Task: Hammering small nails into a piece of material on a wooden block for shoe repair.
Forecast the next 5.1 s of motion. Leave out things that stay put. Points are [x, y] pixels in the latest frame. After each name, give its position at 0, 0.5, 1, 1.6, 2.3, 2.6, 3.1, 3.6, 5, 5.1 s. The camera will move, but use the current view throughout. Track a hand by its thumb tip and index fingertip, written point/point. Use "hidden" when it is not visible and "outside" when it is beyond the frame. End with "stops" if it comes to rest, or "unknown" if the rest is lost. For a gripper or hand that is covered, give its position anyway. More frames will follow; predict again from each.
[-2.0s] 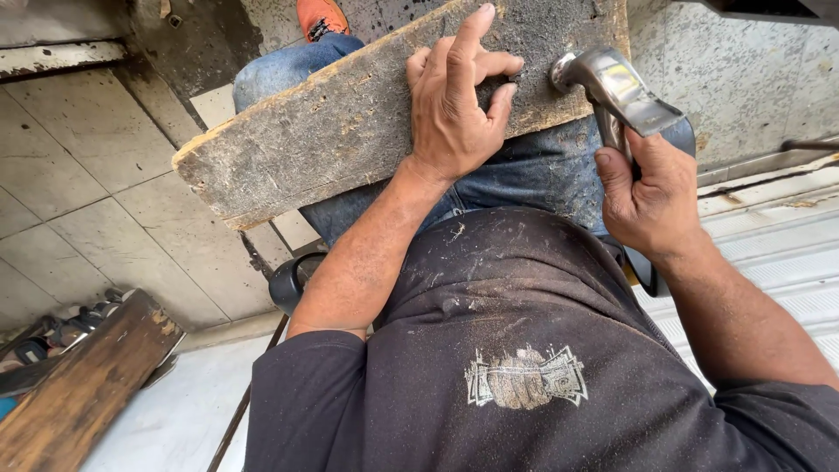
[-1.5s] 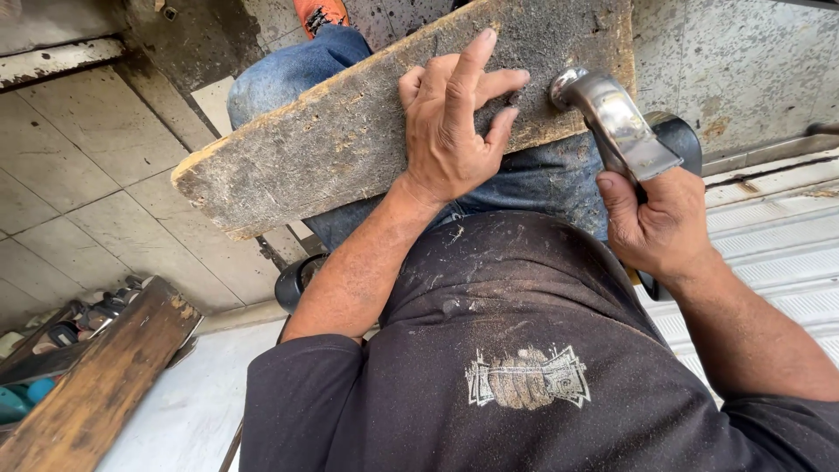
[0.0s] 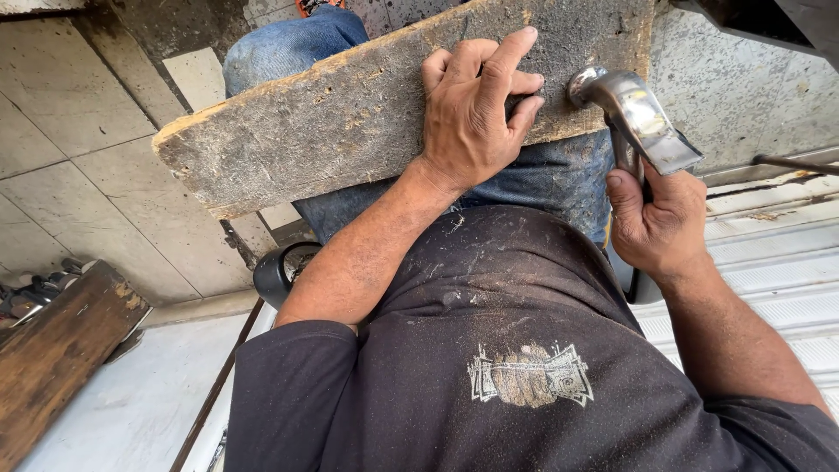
steel cobbler's hammer: [628, 125] [626, 128] [621, 135] [621, 139] [603, 130] [627, 125] [637, 128] [637, 130] [632, 128] [647, 151]
left hand: [542, 95]/[528, 36] [536, 104]/[521, 28] [530, 102]/[519, 40] [540, 90]/[516, 22] [529, 88]/[520, 13] [535, 88]/[516, 14] [535, 89]/[520, 16] [539, 102]/[519, 19] [522, 93]/[531, 0] [531, 97]/[528, 2]
right hand: [621, 176]/[628, 174] [619, 177]/[627, 172] [616, 183]/[623, 192] [617, 185]/[622, 192] [611, 174]/[622, 175] [627, 170]/[628, 170] [631, 176]/[627, 161] [630, 179]/[630, 170] [629, 180]/[629, 153] [636, 206]/[643, 170]

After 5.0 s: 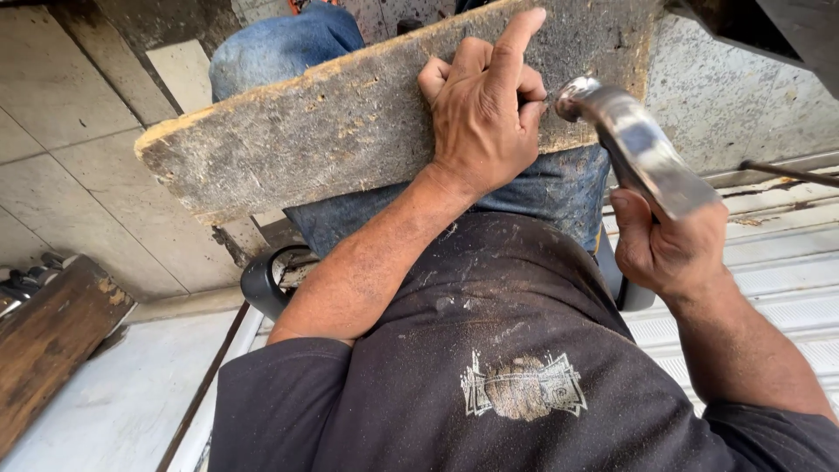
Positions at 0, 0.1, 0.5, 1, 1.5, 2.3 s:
steel cobbler's hammer: [631, 144] [647, 169] [609, 134] [616, 127] [575, 171] [565, 181]
small dark nail: [544, 102] [544, 104] [544, 100] [545, 99] [499, 78] [504, 96]
left hand: [522, 105]/[535, 15] [531, 109]/[532, 17] [525, 101]/[532, 6] [528, 95]/[525, 9] [480, 78]/[468, 44] [484, 105]/[484, 87]
right hand: [626, 196]/[627, 169] [632, 223]/[641, 188] [618, 183]/[618, 170] [623, 184]/[640, 182] [585, 227]/[592, 204] [570, 230]/[576, 203]

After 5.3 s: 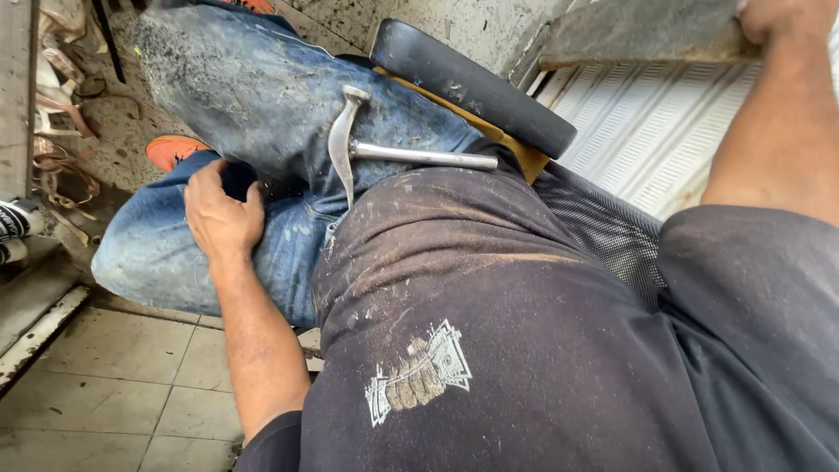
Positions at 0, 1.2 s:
worn wooden board: [655, 31] [616, 93]
right hand: [740, 16]/[761, 27] [450, 131]/[463, 114]

